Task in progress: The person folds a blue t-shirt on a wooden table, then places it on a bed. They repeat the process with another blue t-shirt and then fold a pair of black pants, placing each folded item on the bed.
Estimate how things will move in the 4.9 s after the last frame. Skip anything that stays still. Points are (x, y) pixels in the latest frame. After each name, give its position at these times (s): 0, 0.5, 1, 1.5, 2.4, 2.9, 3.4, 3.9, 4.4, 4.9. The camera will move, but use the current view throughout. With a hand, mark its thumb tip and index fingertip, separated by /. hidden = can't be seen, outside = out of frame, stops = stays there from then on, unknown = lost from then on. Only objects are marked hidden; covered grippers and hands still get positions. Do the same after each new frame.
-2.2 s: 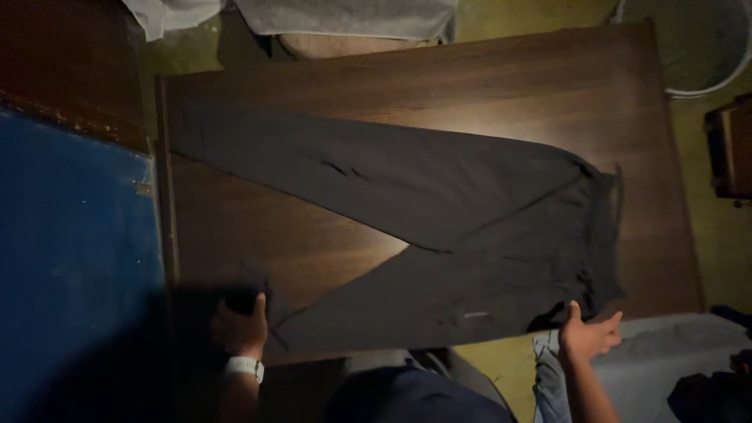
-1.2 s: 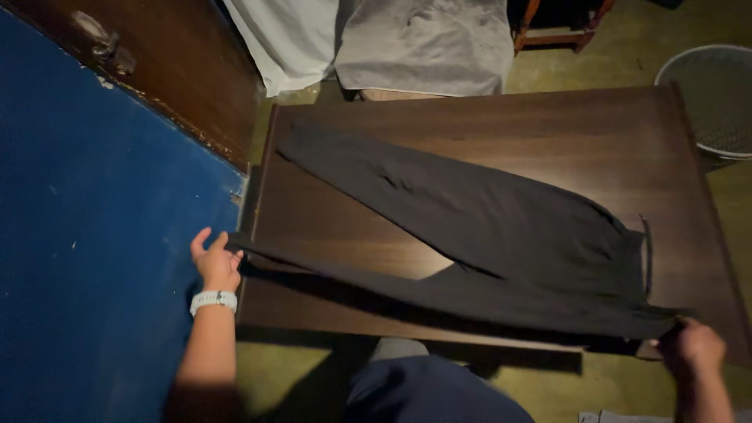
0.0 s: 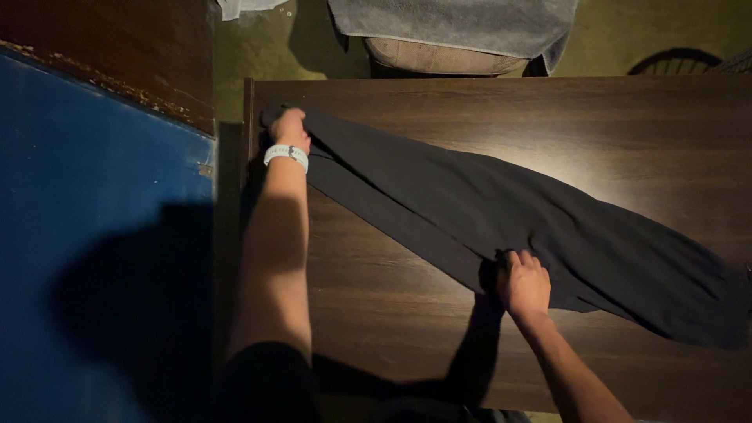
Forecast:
black pants: (505, 223) (488, 221) (477, 220) (480, 217) (480, 217) (520, 219) (527, 230) (542, 230) (509, 228) (515, 259)
left hand: (301, 112)/(297, 115) (275, 125)/(268, 120) (256, 113)/(244, 117) (355, 167)/(331, 130) (459, 265)/(448, 245) (531, 296)/(498, 283) (528, 293)/(495, 287) (572, 297)/(549, 301) (551, 323)/(539, 327) (573, 365)/(545, 345)
right hand: (500, 270)/(510, 257) (495, 310)/(491, 293) (481, 310)/(482, 293) (458, 287)/(473, 240) (664, 316)/(719, 323) (708, 318)/(723, 313) outside outside (730, 316)/(723, 326) outside

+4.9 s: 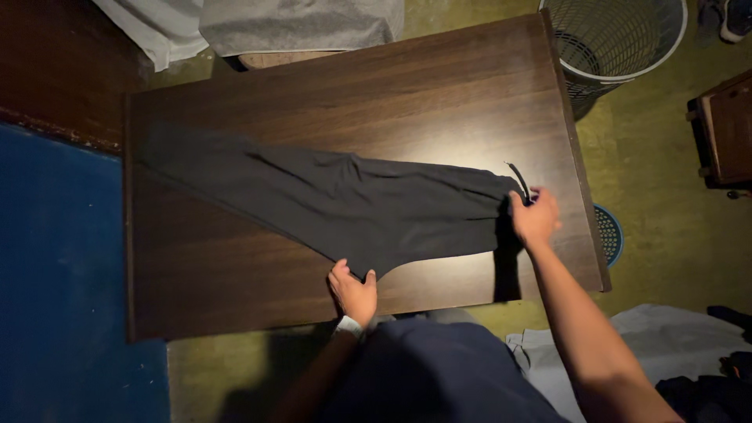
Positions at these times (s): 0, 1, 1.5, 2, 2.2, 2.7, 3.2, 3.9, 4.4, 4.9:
left hand: (373, 272)/(348, 260) (408, 194)/(398, 165) (354, 192)/(341, 164) (199, 179)/(173, 158) (185, 192)/(161, 175) (187, 216)/(164, 198) (158, 206)/(135, 193) (146, 218)/(142, 223) (154, 223)/(140, 223) (164, 218)/(155, 215)
right hand: (512, 196)/(535, 191) (448, 212)/(461, 175) (403, 237)/(421, 196) (332, 271)/(344, 243) (337, 275)/(337, 258) (340, 273)/(342, 254) (314, 264)/(333, 241) (351, 246)/(352, 248) (317, 246)/(335, 236) (241, 247)/(264, 218)

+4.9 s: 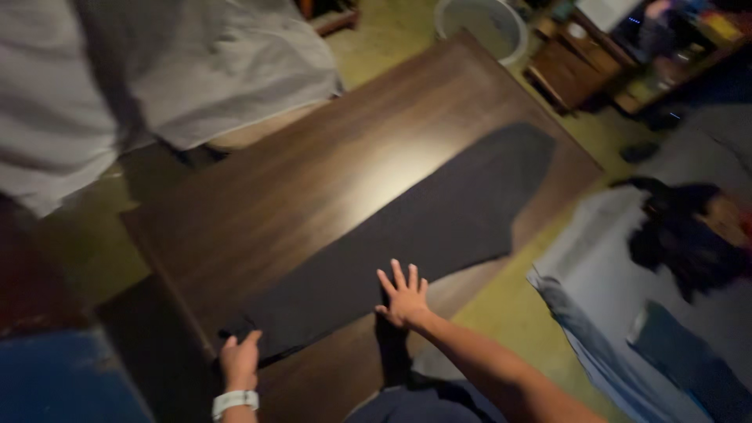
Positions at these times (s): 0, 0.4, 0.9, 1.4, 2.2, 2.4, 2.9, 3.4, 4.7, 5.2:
black pants: (417, 235) (414, 241) (421, 232) (457, 218) (470, 204) (472, 203) (465, 217) (417, 262) (420, 263) (422, 265)
left hand: (260, 330)/(237, 336) (260, 332)/(244, 348) (290, 311)/(278, 307) (415, 292)/(397, 259) (426, 307)/(416, 272) (426, 313)/(415, 279) (386, 293)/(371, 288) (309, 342)/(302, 326) (429, 316)/(410, 296) (430, 307)/(410, 286)
right hand: (379, 307)/(382, 270) (376, 315)/(378, 273) (294, 328)/(294, 287) (386, 254)/(383, 251) (473, 217)/(479, 195) (479, 219)/(485, 196) (444, 261)/(450, 228) (319, 338)/(329, 312) (456, 230)/(456, 220) (476, 223)/(476, 203)

